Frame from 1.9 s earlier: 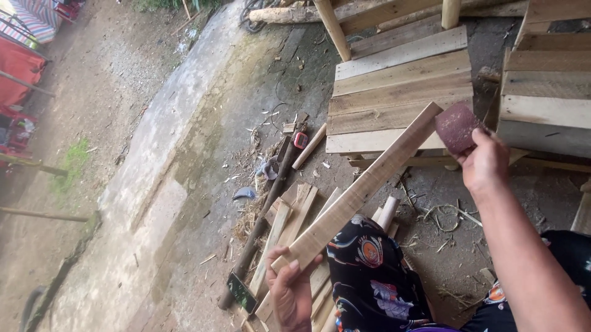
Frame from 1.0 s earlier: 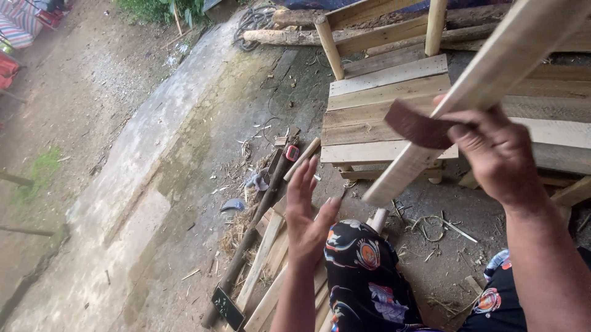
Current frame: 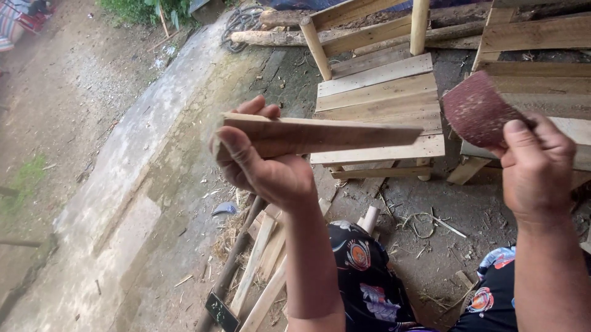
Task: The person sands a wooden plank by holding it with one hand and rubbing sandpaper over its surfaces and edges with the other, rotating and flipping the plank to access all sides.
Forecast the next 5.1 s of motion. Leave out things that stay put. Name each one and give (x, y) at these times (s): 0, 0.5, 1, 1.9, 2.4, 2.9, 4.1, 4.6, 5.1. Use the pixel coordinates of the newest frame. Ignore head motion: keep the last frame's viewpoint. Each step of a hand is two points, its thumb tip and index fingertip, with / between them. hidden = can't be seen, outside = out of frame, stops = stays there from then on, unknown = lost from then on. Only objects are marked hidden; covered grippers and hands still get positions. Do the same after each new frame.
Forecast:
long light wooden plank: (328, 136) (342, 134) (343, 164) (338, 179) (344, 181) (339, 179) (328, 180) stops
reddish-brown sandpaper piece: (478, 113) (449, 119) (361, 148) (401, 131) (393, 140) (407, 126) (393, 130) (374, 135) (401, 133)
left hand: (223, 136)/(237, 127) (264, 140)/(272, 130) (268, 202)/(290, 184) (266, 235)/(281, 223) (264, 246)/(282, 232) (258, 240)/(271, 220) (242, 252)/(265, 217) (247, 239)/(263, 219) (254, 234)/(256, 216)
right hand: (512, 128)/(502, 124) (466, 133)/(459, 121) (376, 177)/(361, 162) (412, 143)/(402, 140) (416, 159)/(399, 151) (419, 141)/(408, 133) (399, 146)/(389, 137) (391, 155)/(376, 144) (406, 145)/(397, 140)

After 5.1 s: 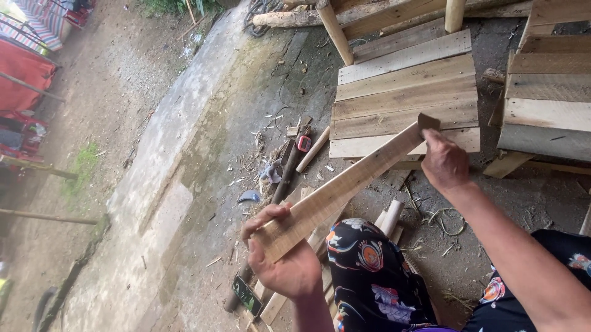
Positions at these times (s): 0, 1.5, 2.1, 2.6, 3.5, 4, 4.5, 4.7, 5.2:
long light wooden plank: (342, 187) (343, 178) (342, 178) (344, 178) (338, 177) (333, 179) (339, 173) (342, 173) (339, 169)
reddish-brown sandpaper piece: (428, 124) (369, 163) (421, 119) (367, 143) (355, 156) (407, 121) (343, 163) (372, 136) (431, 113)
left hand: (258, 243)/(260, 226) (249, 243)/(254, 221) (259, 245)/(259, 217) (262, 242)/(263, 226) (257, 235)/(260, 221) (256, 232)/(259, 220) (246, 241)/(264, 223) (240, 233)/(262, 226) (223, 220)/(248, 221)
right hand: (434, 137)/(424, 132) (385, 191)/(370, 175) (431, 136)/(419, 123) (392, 163)/(372, 155) (386, 178)/(364, 172) (417, 134)/(409, 126) (358, 193)/(344, 178) (382, 162)/(374, 147) (430, 134)/(425, 118)

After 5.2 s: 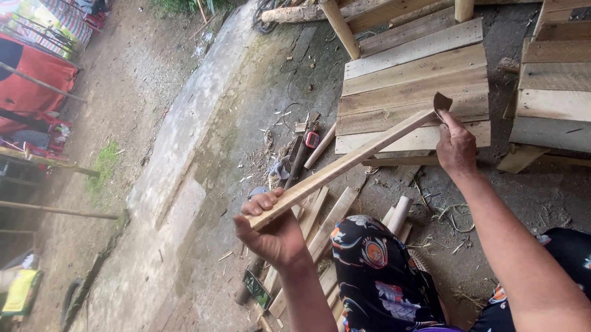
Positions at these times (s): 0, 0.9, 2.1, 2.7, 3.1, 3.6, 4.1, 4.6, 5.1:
reddish-brown sandpaper piece: (442, 105) (372, 125) (432, 96) (318, 172) (322, 177) (421, 108) (375, 139) (353, 150) (436, 104)
left hand: (230, 216)/(255, 217) (234, 207)/(257, 194) (246, 214)/(258, 210) (243, 211)/(254, 185) (244, 209)/(258, 194) (242, 211)/(257, 204) (239, 210)/(259, 201) (249, 210)/(260, 207) (263, 212)/(264, 196)
right hand: (442, 127)/(436, 111) (379, 152)/(367, 136) (440, 118)/(430, 103) (334, 198)/(321, 184) (344, 195)/(323, 189) (426, 126)/(417, 117) (381, 164)/(370, 153) (363, 175)/(353, 161) (439, 120)/(432, 114)

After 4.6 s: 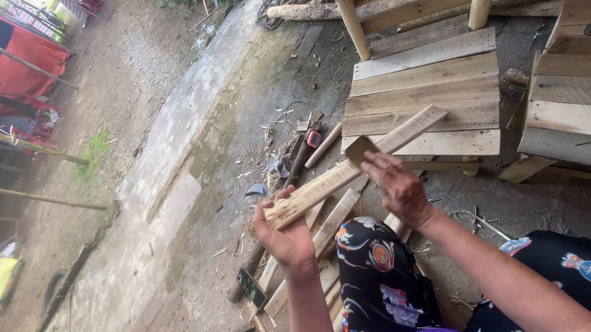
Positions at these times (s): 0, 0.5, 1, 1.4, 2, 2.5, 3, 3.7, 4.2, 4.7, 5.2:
long light wooden plank: (353, 167) (358, 169) (361, 168) (360, 200) (301, 232) (356, 228) (393, 250) (466, 203) (400, 205) (372, 204) (370, 207)
reddish-brown sandpaper piece: (362, 153) (445, 111) (356, 160) (395, 140) (411, 143) (387, 190) (429, 250) (442, 212) (480, 197) (433, 149) (420, 149)
left hand: (257, 209)/(268, 207) (271, 212)/(271, 196) (262, 230)/(264, 224) (244, 256)/(247, 248) (211, 310)/(211, 300) (222, 242)/(236, 233) (287, 138)/(299, 142) (468, 299)/(487, 267) (399, 258)/(390, 236) (361, 237)/(344, 218) (353, 243)/(325, 221)
right hand: (371, 179)/(362, 164) (448, 128)/(440, 121) (385, 177)/(360, 170) (409, 160)/(403, 150) (427, 152)/(418, 143) (409, 194)/(397, 185) (426, 260)/(415, 250) (483, 217)/(478, 210) (501, 213)/(500, 201) (440, 169)/(427, 158) (432, 159)/(419, 158)

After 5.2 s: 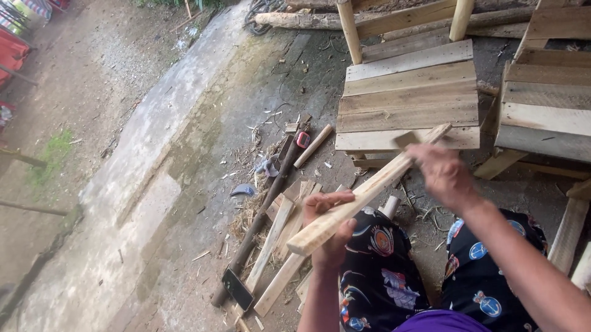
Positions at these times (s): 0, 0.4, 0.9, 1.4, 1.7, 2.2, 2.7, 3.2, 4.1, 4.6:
long light wooden plank: (372, 187) (373, 193) (356, 202) (372, 200) (407, 197) (420, 201) (428, 203) (430, 198) (439, 199) (442, 199)
reddish-brown sandpaper piece: (407, 142) (415, 149) (416, 165) (405, 190) (407, 165) (427, 165) (438, 167) (443, 176) (436, 179) (440, 165)
left hand: (356, 222)/(328, 202) (352, 215)/(335, 209) (305, 223)/(292, 218) (375, 201)/(361, 188) (420, 198)/(417, 188) (434, 203)/(413, 185) (420, 207)/(424, 194) (430, 204)/(431, 188) (440, 204)/(434, 174) (454, 193)/(450, 172)
right hand: (418, 151)/(406, 150) (422, 159)/(412, 156) (428, 186)/(415, 175) (412, 199)/(398, 186) (430, 197)/(416, 179) (442, 191)/(429, 173) (452, 193)/(447, 169) (458, 201)/(453, 185) (453, 203)/(443, 189) (444, 199)/(436, 186)

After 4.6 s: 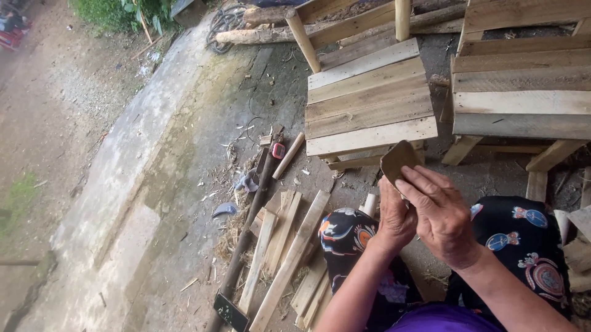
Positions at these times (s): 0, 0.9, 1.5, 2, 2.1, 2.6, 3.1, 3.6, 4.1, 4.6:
long light wooden plank: (406, 196) (426, 176) (420, 175) (421, 174) (420, 184) (423, 172) (416, 176) (439, 197) (375, 194) (289, 275)
reddish-brown sandpaper piece: (400, 162) (428, 198) (432, 189) (432, 203) (436, 169) (430, 198) (426, 216) (450, 171) (425, 209) (427, 213)
left hand: (418, 187)/(409, 169) (438, 185)/(414, 154) (438, 192)/(415, 155) (436, 187)/(414, 153) (428, 186)/(424, 158) (436, 186)/(414, 152) (428, 182)/(409, 150) (449, 200)/(452, 181) (364, 182)/(354, 170) (252, 291)/(251, 290)
right hand: (409, 195)/(398, 183) (458, 240)/(430, 213) (456, 222)/(440, 210) (464, 242)/(437, 218) (461, 208)/(441, 190) (462, 233)/(437, 215) (456, 248)/(435, 224) (469, 213)/(447, 189) (449, 238)/(438, 217) (436, 221)/(426, 209)

